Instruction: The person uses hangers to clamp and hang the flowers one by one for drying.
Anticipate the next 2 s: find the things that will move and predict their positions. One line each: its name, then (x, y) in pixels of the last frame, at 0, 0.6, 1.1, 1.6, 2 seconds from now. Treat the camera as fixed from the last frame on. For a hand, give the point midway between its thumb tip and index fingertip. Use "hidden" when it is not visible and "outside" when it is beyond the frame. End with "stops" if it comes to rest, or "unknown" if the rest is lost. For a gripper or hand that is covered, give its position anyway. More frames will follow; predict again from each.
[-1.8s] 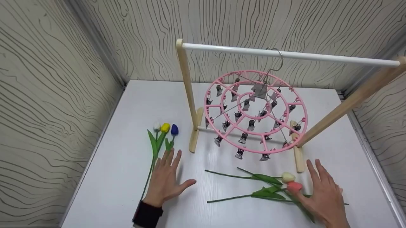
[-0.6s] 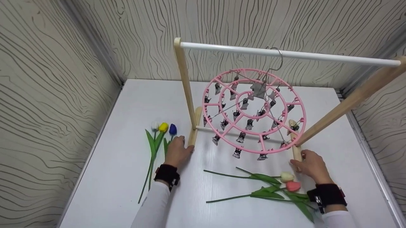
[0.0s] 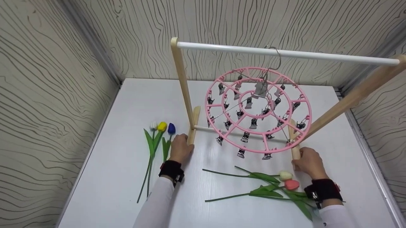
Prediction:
wooden rack with white rail: (283, 53) (283, 52) (278, 55) (280, 54) (275, 56)
left hand: (196, 148) (202, 151) (197, 153) (204, 154) (196, 154)
right hand: (301, 163) (308, 156) (301, 156) (310, 154) (300, 155)

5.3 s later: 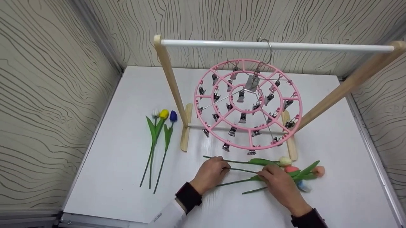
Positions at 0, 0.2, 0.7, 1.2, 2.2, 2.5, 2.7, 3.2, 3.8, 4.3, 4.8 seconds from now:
peach tulip: (275, 175) (276, 174) (276, 174) (275, 175) (266, 179) (263, 178) (262, 177) (253, 179) (243, 178) (239, 175) (239, 172)
light blue tulip: (277, 186) (277, 186) (280, 184) (274, 180) (265, 177) (263, 177) (262, 177) (270, 180) stops
left hand: (234, 175) (235, 173) (234, 174) (237, 174) (238, 176) (233, 176) (230, 171) (246, 175) (242, 169) (244, 168) (239, 163)
right hand: (264, 183) (271, 187) (276, 192) (275, 186) (269, 182) (269, 180) (266, 182) (260, 183) (247, 178) (268, 165) (253, 158)

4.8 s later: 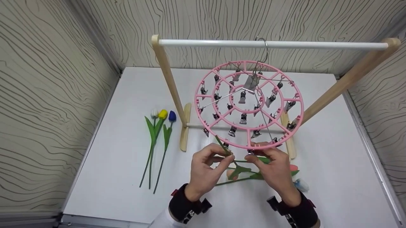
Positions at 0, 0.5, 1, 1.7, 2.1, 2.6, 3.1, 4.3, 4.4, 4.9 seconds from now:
peach tulip: (235, 163) (235, 161) (236, 163) (237, 162) (236, 157) (229, 155) (221, 150) (211, 141) (211, 142) (214, 145)
left hand: (236, 161) (237, 159) (238, 160) (241, 157) (238, 155) (230, 152) (219, 146) (207, 135) stops
right hand: (251, 156) (251, 157) (249, 159) (244, 157) (243, 158) (248, 165) (252, 178) (253, 179) (253, 178) (259, 177)

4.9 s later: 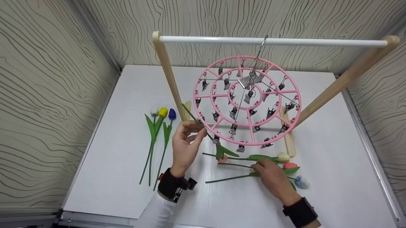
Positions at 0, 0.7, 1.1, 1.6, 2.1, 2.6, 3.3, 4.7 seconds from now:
peach tulip: (214, 141) (205, 132) stops
light blue tulip: (264, 169) (263, 169) (256, 169) (249, 168) (247, 169) (247, 168) (245, 167) (242, 165)
left hand: (207, 132) (212, 148) (233, 163) (242, 163) (236, 156) (238, 156) (241, 161) (241, 162)
right hand: (258, 175) (269, 177) (259, 175) (250, 173) (254, 175) (252, 176) (265, 168) (278, 142)

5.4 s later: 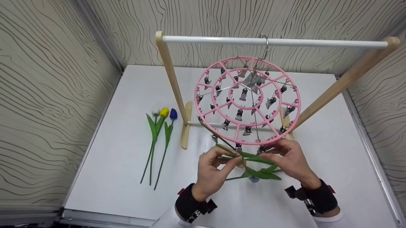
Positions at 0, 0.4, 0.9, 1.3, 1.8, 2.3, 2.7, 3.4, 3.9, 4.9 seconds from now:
light blue tulip: (245, 166) (239, 161) (235, 158) (235, 157) (236, 156) (232, 153) (225, 149) (217, 142) (214, 139) (212, 136)
left hand: (243, 162) (236, 158) (233, 156) (235, 154) (238, 154) (233, 150) (224, 145) (216, 140) (211, 134) (209, 137)
right hand: (265, 155) (254, 160) (248, 161) (247, 160) (245, 159) (246, 160) (254, 167) (251, 179) (250, 183) (255, 182)

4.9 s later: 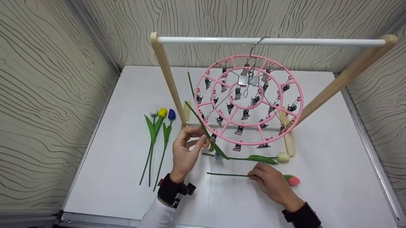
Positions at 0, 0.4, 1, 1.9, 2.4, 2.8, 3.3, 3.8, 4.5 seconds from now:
coral pink tulip: (257, 177) (257, 174) (249, 168) (245, 169) (244, 167) (243, 166) (241, 164) (241, 162) (242, 160)
left hand: (208, 139) (215, 150) (240, 164) (240, 161) (239, 160) (239, 159) (239, 158) (239, 156) (242, 155)
right hand: (254, 183) (255, 179) (251, 172) (264, 167) (282, 147) (275, 143) (273, 146) (265, 152) (254, 154)

